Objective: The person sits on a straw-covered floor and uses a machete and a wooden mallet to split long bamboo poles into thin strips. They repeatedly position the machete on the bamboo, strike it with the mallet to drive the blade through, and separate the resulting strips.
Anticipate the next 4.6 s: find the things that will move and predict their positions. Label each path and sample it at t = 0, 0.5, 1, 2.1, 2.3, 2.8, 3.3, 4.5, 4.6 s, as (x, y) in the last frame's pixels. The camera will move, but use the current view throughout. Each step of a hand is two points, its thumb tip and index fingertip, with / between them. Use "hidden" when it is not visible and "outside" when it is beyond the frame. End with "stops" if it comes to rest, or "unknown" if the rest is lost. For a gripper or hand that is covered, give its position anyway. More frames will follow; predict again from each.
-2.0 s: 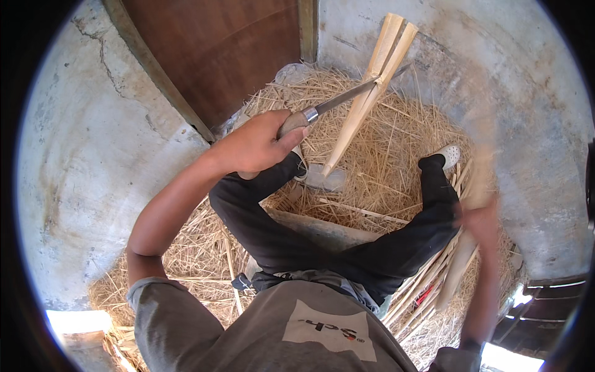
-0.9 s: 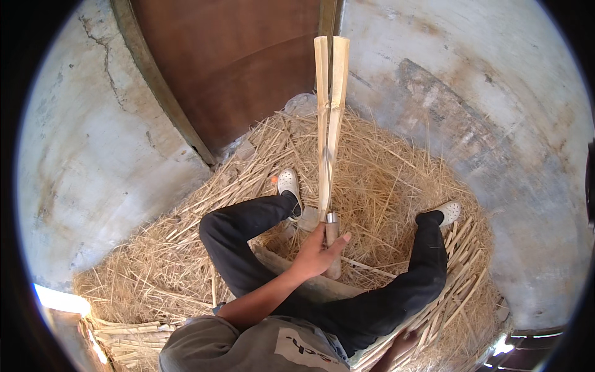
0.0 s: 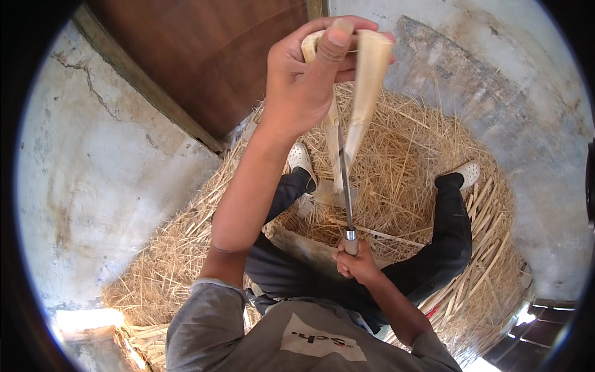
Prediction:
machete with wooden handle: (349, 206) (348, 195) (342, 196) (338, 201) (326, 199) (327, 189) (313, 178) (306, 181) (306, 182)
split bamboo length: (350, 116) (343, 104) (355, 119) (338, 105) (343, 108) (338, 102) (286, 103) (295, 97) (295, 98)
thick round wooden pole: hidden hidden hidden hidden hidden hidden hidden (414, 213) (426, 205)
left hand: (339, 19)/(363, 24) outside/(359, 7) (389, 2)/(391, 17) outside (322, 9)/(326, 2) (307, 213)/(296, 212) (299, 213)/(293, 217) (287, 206)/(282, 204) (287, 207)/(282, 204)
right hand: (333, 254)/(338, 250) (339, 236)/(342, 235) (333, 218)/(337, 215) (327, 224)/(331, 224) (307, 218)/(310, 220) (312, 208)/(309, 215) (409, 308)/(420, 308) (405, 257)/(407, 249) (411, 251)/(413, 243)

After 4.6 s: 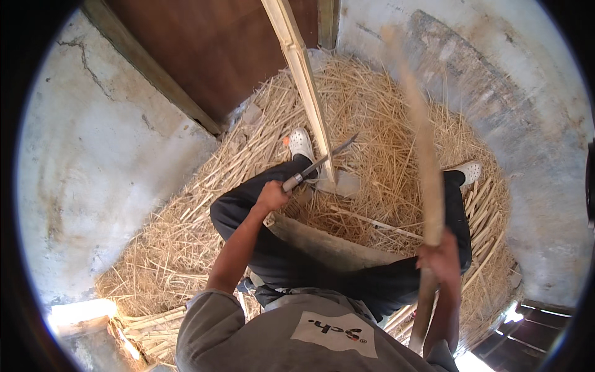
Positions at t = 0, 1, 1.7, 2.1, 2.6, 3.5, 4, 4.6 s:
machete with wooden handle: (311, 168) (314, 185) hidden hidden hidden (314, 220) (341, 171) (384, 161)
split bamboo length: (304, 82) (350, 97) (285, 248) (284, 250) (253, 214) (442, 147) (473, 261) (447, 265)
thick round wooden pole: (432, 200) (382, 245) (487, 252) (436, 311) (429, 319) stops
left hand: (291, 194)/(285, 191) (301, 199)/(294, 196) (312, 218)/(291, 182) (326, 223)/(313, 188) (315, 207)/(313, 190) (266, 224)/(279, 167) (282, 191)/(281, 174) (348, 179)/(344, 174)
right hand: (421, 246)/(423, 237) (377, 257)/(385, 251) (457, 293)/(469, 286) (391, 333)/(398, 338) (435, 292)/(452, 290) (428, 191)/(441, 185) (447, 279)/(451, 285) (432, 271)/(431, 277)

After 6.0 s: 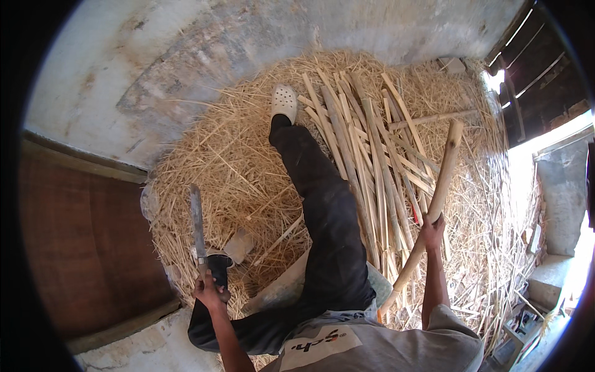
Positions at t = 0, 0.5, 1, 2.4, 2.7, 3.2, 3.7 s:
machete with wooden handle: (199, 237) (167, 266) (153, 308) hidden hidden hidden hidden
thick round wooden pole: (432, 219) (423, 256) hidden (106, 263) (103, 265) (116, 278) (108, 283)
left hand: (206, 272)/(208, 278) (191, 298)/(192, 301) (188, 336)/(186, 335) unknown

